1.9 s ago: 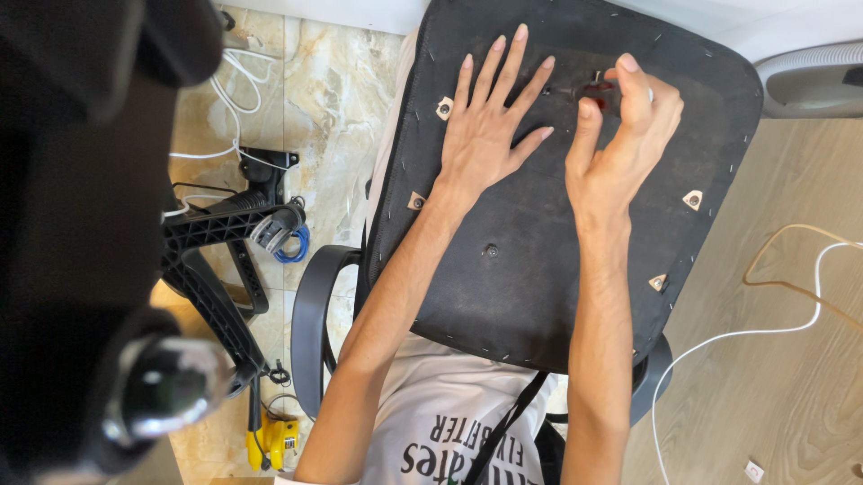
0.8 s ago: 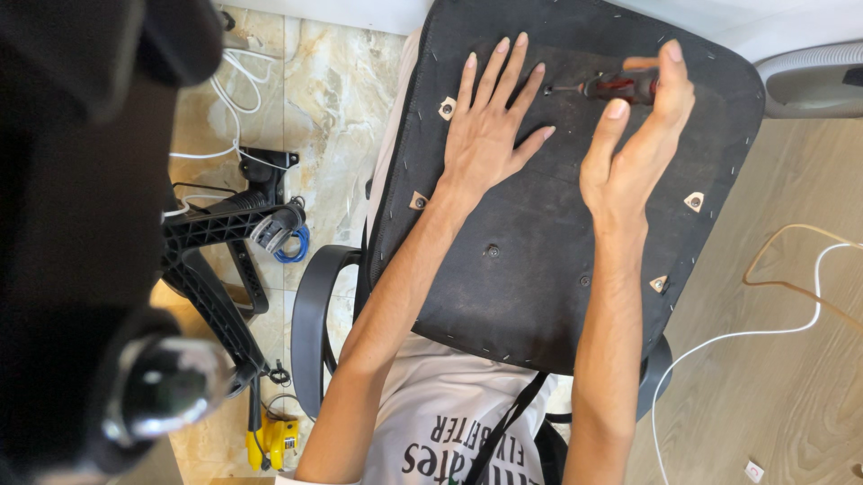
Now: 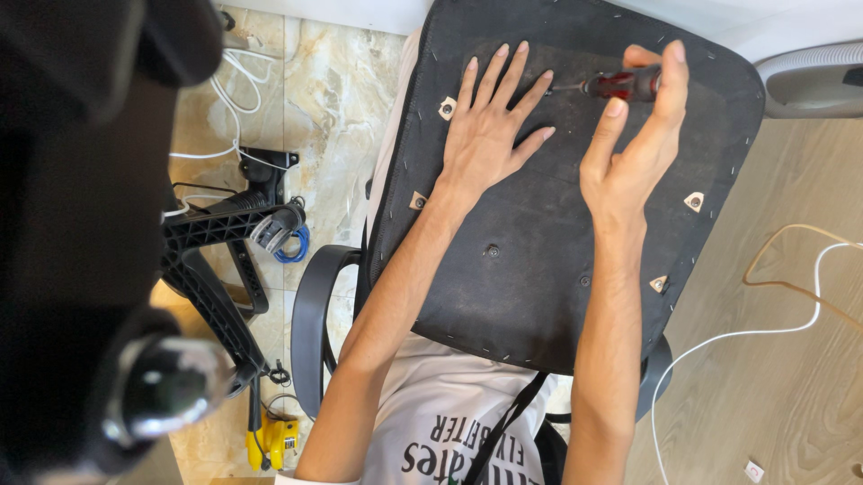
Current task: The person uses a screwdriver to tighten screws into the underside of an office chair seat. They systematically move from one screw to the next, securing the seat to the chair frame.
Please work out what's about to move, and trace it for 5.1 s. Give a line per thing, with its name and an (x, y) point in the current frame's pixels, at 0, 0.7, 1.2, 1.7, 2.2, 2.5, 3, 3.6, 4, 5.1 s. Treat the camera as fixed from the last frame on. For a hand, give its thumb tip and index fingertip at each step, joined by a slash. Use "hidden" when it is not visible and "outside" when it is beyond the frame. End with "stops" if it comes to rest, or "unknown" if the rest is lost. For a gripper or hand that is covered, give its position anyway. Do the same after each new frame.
left hand: (553, 129)/(547, 72) (553, 130)/(549, 77) (552, 130)/(549, 78) (551, 127)/(534, 60) stops
right hand: (614, 97)/(671, 55) (602, 97)/(647, 57) (598, 96)/(643, 52) (613, 92)/(664, 49) (598, 92)/(646, 52) (597, 97)/(643, 64) (605, 99)/(657, 58) (616, 97)/(676, 44) (612, 99)/(673, 55) (601, 96)/(654, 58)

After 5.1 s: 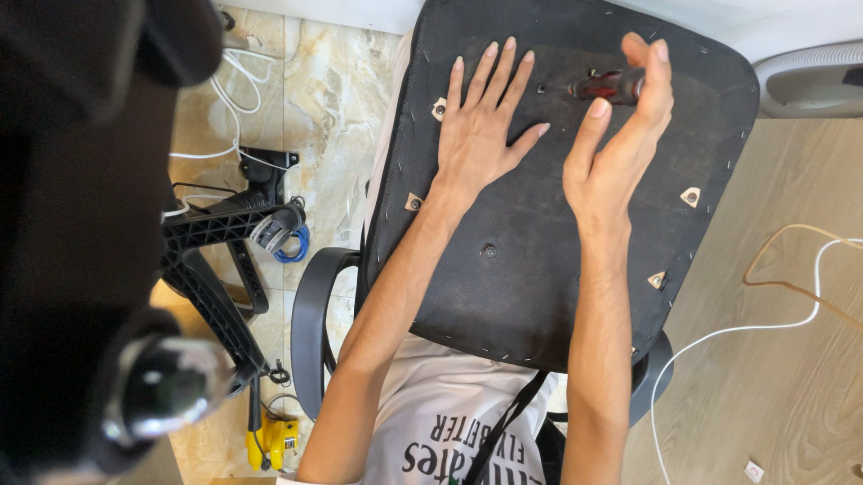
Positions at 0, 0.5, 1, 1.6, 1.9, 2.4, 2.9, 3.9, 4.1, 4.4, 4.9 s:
red and black screwdriver: (600, 88) (594, 93) (597, 88) (602, 95) (607, 92) (602, 93) (603, 96) (660, 188) (658, 186) (652, 185) (660, 187)
left hand: (547, 125)/(527, 54) (545, 126)/(530, 58) (546, 125)/(541, 70) (545, 126)/(542, 72) (546, 126)/(542, 72) (545, 127)/(541, 72) (544, 131)/(541, 77) (589, 205)/(589, 132) (583, 199)/(583, 129) (578, 186)/(581, 125) (576, 172)/(588, 117)
right hand: (597, 94)/(649, 56) (582, 95)/(624, 55) (597, 103)/(645, 51) (603, 102)/(656, 58) (602, 96)/(659, 55) (594, 105)/(657, 68) (597, 99)/(654, 62) (676, 194)/(762, 195) (670, 191)/(757, 193) (663, 195)/(744, 189) (665, 196)/(746, 190)

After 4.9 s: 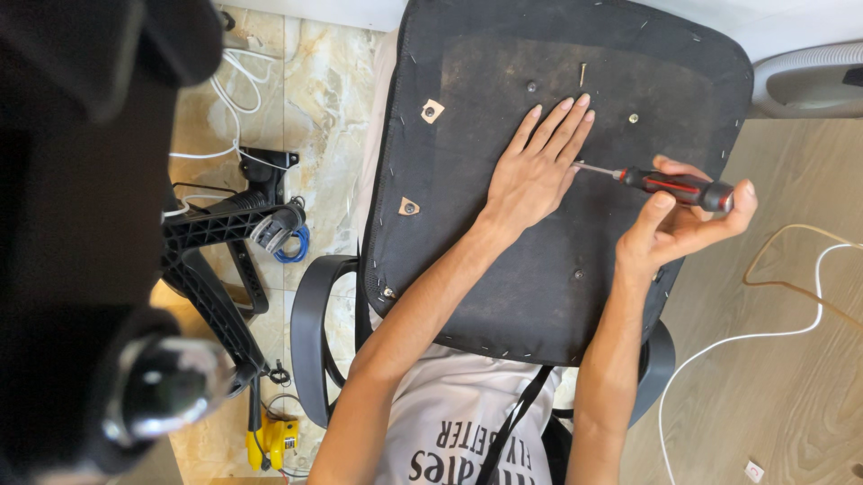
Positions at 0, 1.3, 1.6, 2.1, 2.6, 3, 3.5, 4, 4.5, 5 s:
red and black screwdriver: (662, 183) (655, 192) (656, 196) (659, 183) (659, 182) (649, 190) (647, 199) (651, 189) stops
right hand: (667, 193)/(750, 187) (657, 206)/(744, 200) (661, 210)/(743, 203) (669, 195)/(749, 185) (674, 194)/(751, 181) (655, 202)/(734, 196) (645, 214)/(727, 209) (654, 204)/(730, 196) (648, 203)/(733, 197) (660, 207)/(736, 197)

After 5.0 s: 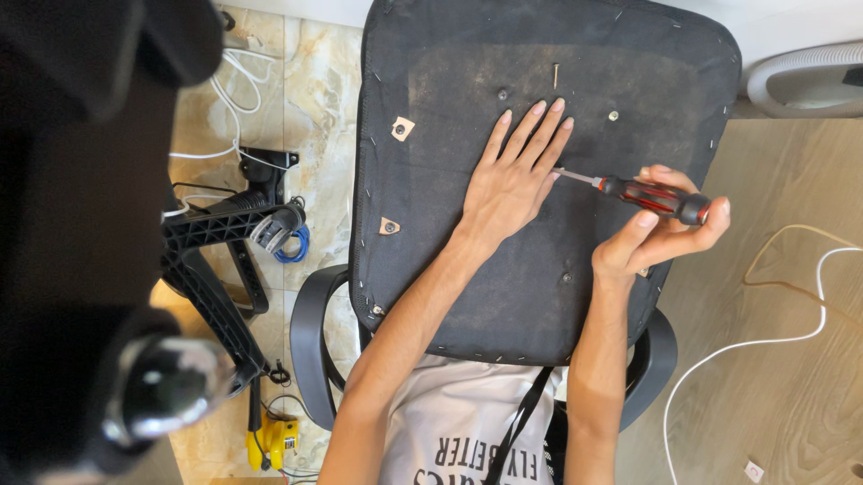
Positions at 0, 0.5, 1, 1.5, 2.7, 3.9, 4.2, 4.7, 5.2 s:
red and black screwdriver: (639, 193) (642, 191) (637, 198) (623, 204) (639, 189) (632, 197) (630, 198) (621, 201) (632, 201)
right hand: (647, 210)/(725, 199) (657, 213)/(731, 196) (649, 215)/(724, 202) (614, 217)/(697, 217) (652, 206)/(734, 192) (635, 215)/(717, 208) (624, 210)/(709, 209) (619, 213)/(697, 216) (637, 218)/(722, 216)

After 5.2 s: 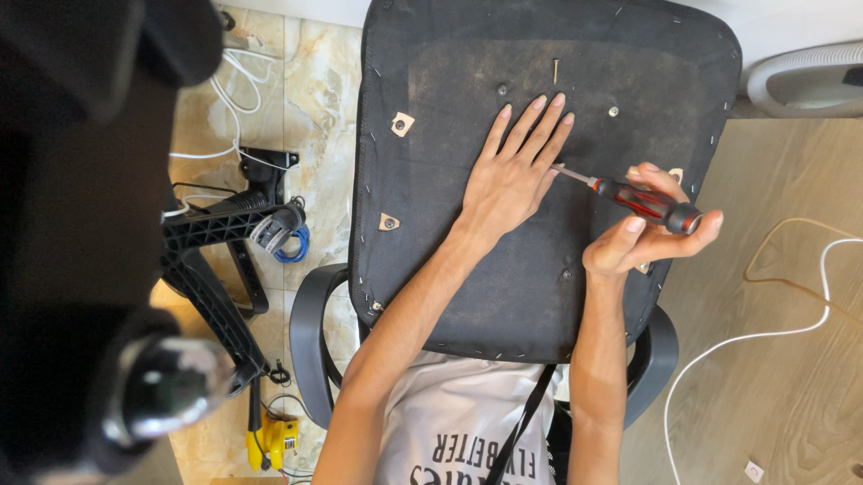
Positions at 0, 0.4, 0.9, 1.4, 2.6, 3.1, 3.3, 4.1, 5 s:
right hand: (637, 216)/(723, 213) (627, 212)/(709, 210) (639, 199)/(723, 195) (639, 206)/(716, 195) (639, 205)/(720, 193) (649, 202)/(729, 189) (646, 198)/(726, 192) (614, 200)/(699, 196) (644, 202)/(726, 186)

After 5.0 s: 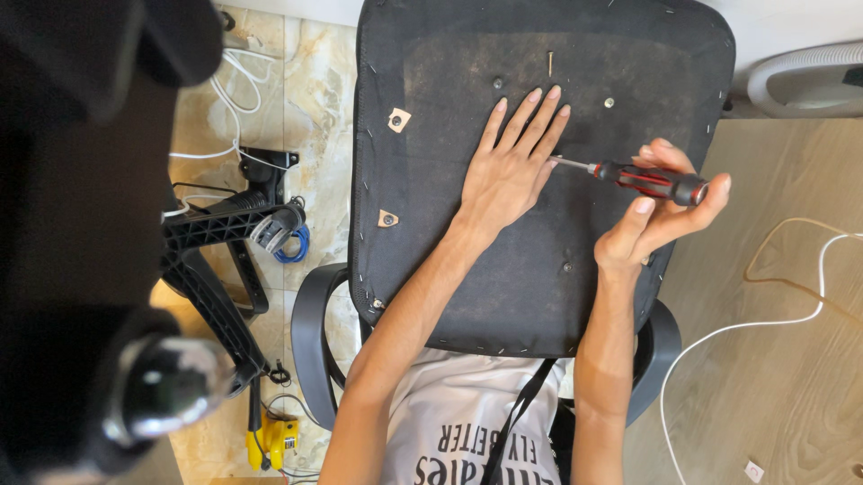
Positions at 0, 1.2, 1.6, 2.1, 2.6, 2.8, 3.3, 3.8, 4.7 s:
red and black screwdriver: (636, 178) (625, 184) (631, 178) (627, 184) (641, 170) (639, 174) (626, 185) (628, 180) (616, 187)
right hand: (641, 196)/(723, 179) (622, 196)/(703, 188) (630, 190)/(715, 179) (621, 199)/(704, 184) (652, 184)/(733, 164) (649, 187)/(726, 169) (629, 206)/(705, 185) (628, 198)/(709, 184) (604, 195)/(681, 197)

